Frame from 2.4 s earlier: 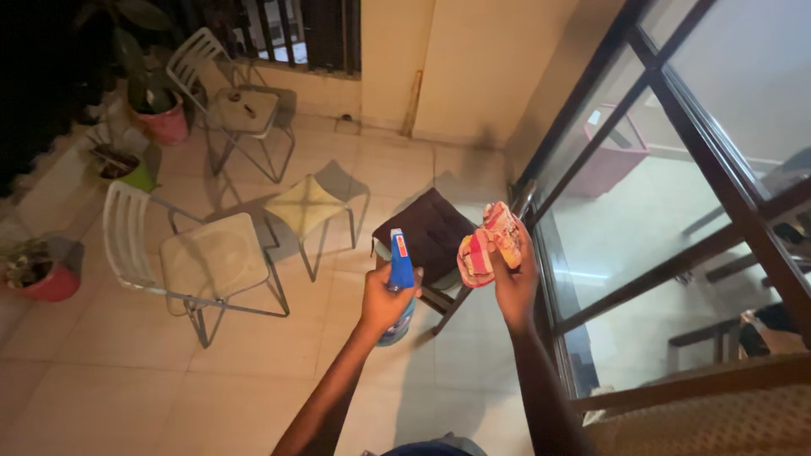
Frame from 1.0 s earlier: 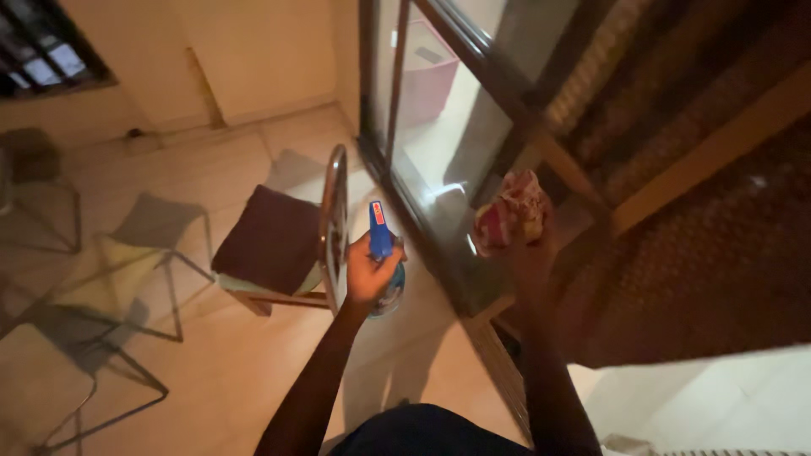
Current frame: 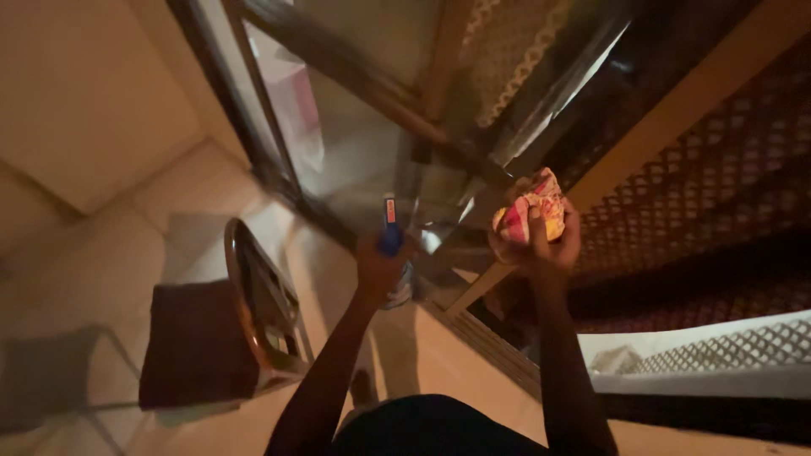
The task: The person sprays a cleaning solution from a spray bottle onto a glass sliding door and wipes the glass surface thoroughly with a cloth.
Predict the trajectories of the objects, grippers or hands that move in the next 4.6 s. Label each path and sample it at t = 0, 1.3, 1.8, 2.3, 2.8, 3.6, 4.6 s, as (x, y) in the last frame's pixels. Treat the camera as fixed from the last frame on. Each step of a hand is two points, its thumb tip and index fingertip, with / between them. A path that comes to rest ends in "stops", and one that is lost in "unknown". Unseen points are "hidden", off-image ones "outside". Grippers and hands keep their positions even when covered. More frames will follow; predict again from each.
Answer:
blue spray bottle: (394, 247) (427, 201) (429, 211) (423, 211) (491, 210) (591, 264) (588, 285)
pink patterned cloth: (531, 210) (602, 152) (610, 161) (645, 173) (714, 222) outside outside
brown-framed sliding glass door: (387, 101) (359, 107) (373, 120) (390, 124) (425, 157) (516, 237) (569, 252)
left hand: (411, 236)/(407, 240) (449, 196)/(440, 203) (448, 207)/(439, 211) (440, 206)/(431, 211) (513, 213)/(508, 217) (616, 277)/(616, 270) (615, 295)/(598, 298)
right hand: (538, 213)/(555, 194) (577, 158)/(577, 146) (584, 173)/(588, 162) (617, 182)/(621, 171) (688, 220)/(694, 228) outside outside

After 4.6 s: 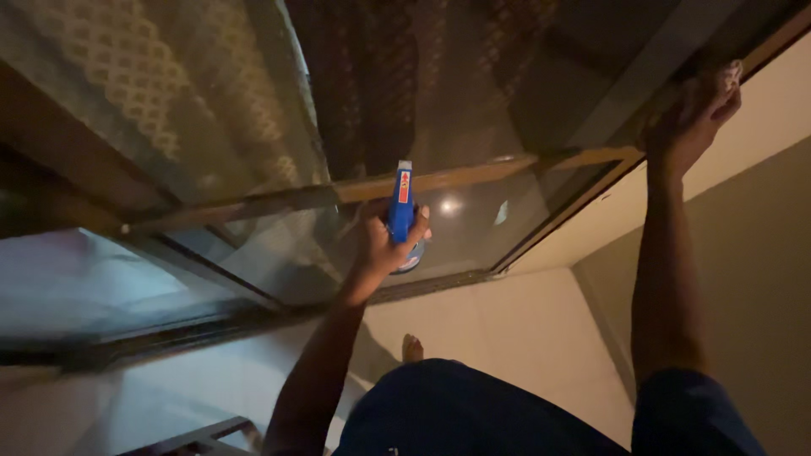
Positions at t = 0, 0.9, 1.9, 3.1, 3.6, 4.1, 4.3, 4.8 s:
blue spray bottle: (404, 218) (455, 245) (546, 221) (649, 204) (603, 206) (566, 200) (547, 200) (522, 196)
pink patterned cloth: (722, 86) (469, 300) (579, 269) (655, 282) (699, 216) (676, 208) (655, 215) (612, 221)
brown-framed sliding glass door: (395, 186) (422, 139) stops
left hand: (426, 211)/(419, 221) (477, 249)/(471, 249) (565, 214)/(559, 203) (671, 194)/(662, 184) (621, 196)/(608, 193) (583, 191)/(575, 186) (565, 192)/(555, 185) (538, 187)/(530, 183)
right hand: (686, 111)/(694, 84) (440, 307)/(456, 254) (551, 271)/(566, 242) (641, 267)/(646, 254) (689, 210)/(704, 188) (671, 199)/(685, 181) (651, 205)/(659, 187) (606, 209)/(611, 190)

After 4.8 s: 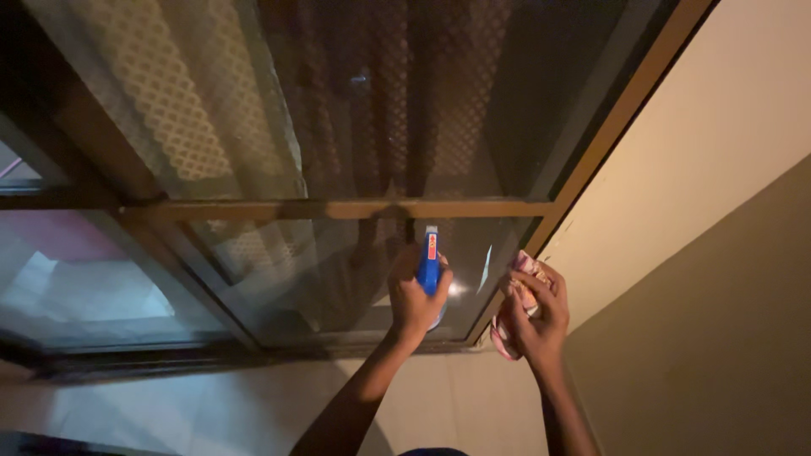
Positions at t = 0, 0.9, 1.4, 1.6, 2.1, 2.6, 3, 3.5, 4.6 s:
blue spray bottle: (430, 274) (404, 270) (377, 273) (361, 275) (346, 284) (314, 292) (268, 301) (212, 315) (306, 298)
pink patterned cloth: (518, 303) (495, 302) (466, 293) (452, 288) (435, 299) (416, 301) (379, 305) (334, 305) (389, 312)
left hand: (444, 267)/(437, 262) (420, 262)/(415, 254) (392, 262)/(380, 264) (377, 262)/(368, 267) (364, 274)/(355, 287) (327, 273)/(320, 286) (281, 279)/(260, 278) (228, 297)/(205, 294) (326, 296)/(313, 293)
right hand: (514, 291)/(516, 274) (491, 294)/(492, 275) (460, 285)/(460, 266) (446, 281)/(445, 262) (432, 290)/(429, 273) (406, 292)/(406, 276) (373, 295)/(370, 278) (327, 301)/(321, 283) (382, 305)/(381, 287)

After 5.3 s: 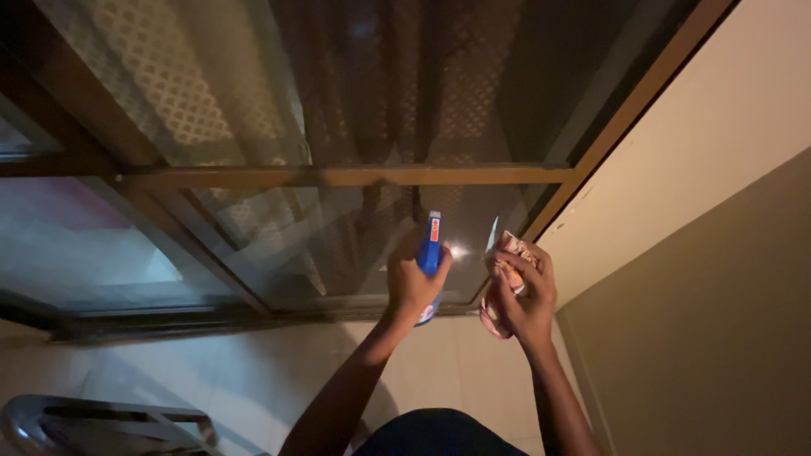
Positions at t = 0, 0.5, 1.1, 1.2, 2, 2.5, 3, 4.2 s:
blue spray bottle: (431, 261) (488, 263) (538, 270) (548, 270) (585, 259) (569, 196) (511, 157) (347, 29)
pink patterned cloth: (507, 281) (547, 286) (587, 299) (592, 301) (610, 309) (593, 310) (601, 219) (483, 50)
left hand: (448, 246)/(433, 243) (506, 250)/(492, 248) (557, 259)/(543, 257) (567, 260)/(552, 257) (607, 248)/(591, 248) (597, 177)/(586, 179) (536, 132)/(526, 138) outside/(358, 13)
right hand: (500, 274)/(501, 257) (543, 278)/(546, 261) (580, 289)/(587, 273) (586, 292)/(593, 276) (604, 299)/(612, 283) (589, 298)/(594, 282) (593, 208)/(600, 187) (467, 51)/(459, 15)

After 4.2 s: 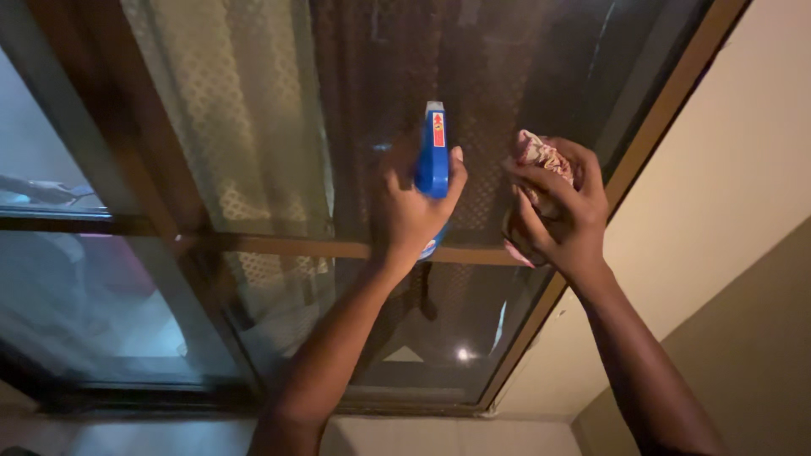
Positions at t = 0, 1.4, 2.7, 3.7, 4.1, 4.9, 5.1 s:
blue spray bottle: (432, 175) (255, 184) (210, 175) (326, 241) (375, 268) (347, 359) (312, 396)
pink patterned cloth: (536, 193) (397, 183) (386, 195) (462, 234) (496, 255) (450, 325) (417, 347)
left hand: (460, 155)/(441, 164) (269, 146)/(251, 156) (223, 139)/(208, 152) (346, 208)/(337, 219) (399, 241)/(393, 243) (361, 342)/(353, 330) (325, 374)/(316, 358)
right hand: (521, 192)/(518, 168) (382, 185)/(371, 163) (371, 195)/(361, 174) (447, 231)/(441, 211) (485, 248)/(482, 230) (439, 319)/(433, 302) (405, 343)/(401, 326)

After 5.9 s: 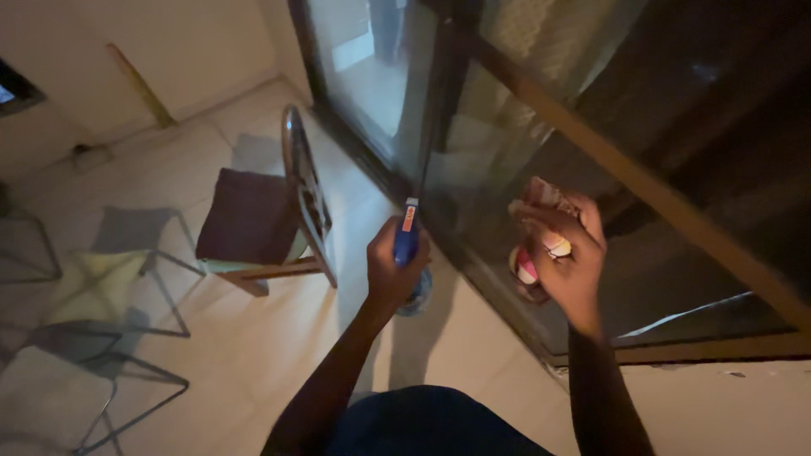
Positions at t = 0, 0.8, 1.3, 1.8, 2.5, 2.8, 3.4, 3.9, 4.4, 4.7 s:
blue spray bottle: (409, 253) (225, 321) (65, 424) outside outside outside outside (10, 448) (31, 429) (17, 425)
pink patterned cloth: (541, 237) (315, 266) (161, 320) (91, 359) (2, 410) outside (29, 429) (57, 414) (64, 404) (78, 393)
left hand: (426, 235)/(418, 234) (238, 300)/(232, 300) (78, 395)/(64, 401) (44, 431)/(38, 433) outside outside outside (33, 427)/(5, 432) (52, 417)/outside (69, 445)/(2, 454)
right hand: (533, 231)/(532, 211) (298, 263)/(295, 247) (149, 321)/(129, 312) (77, 362)/(52, 358) outside outside (16, 430)/outside (43, 419)/(23, 406) (59, 410)/(28, 384) (83, 397)/(47, 367)

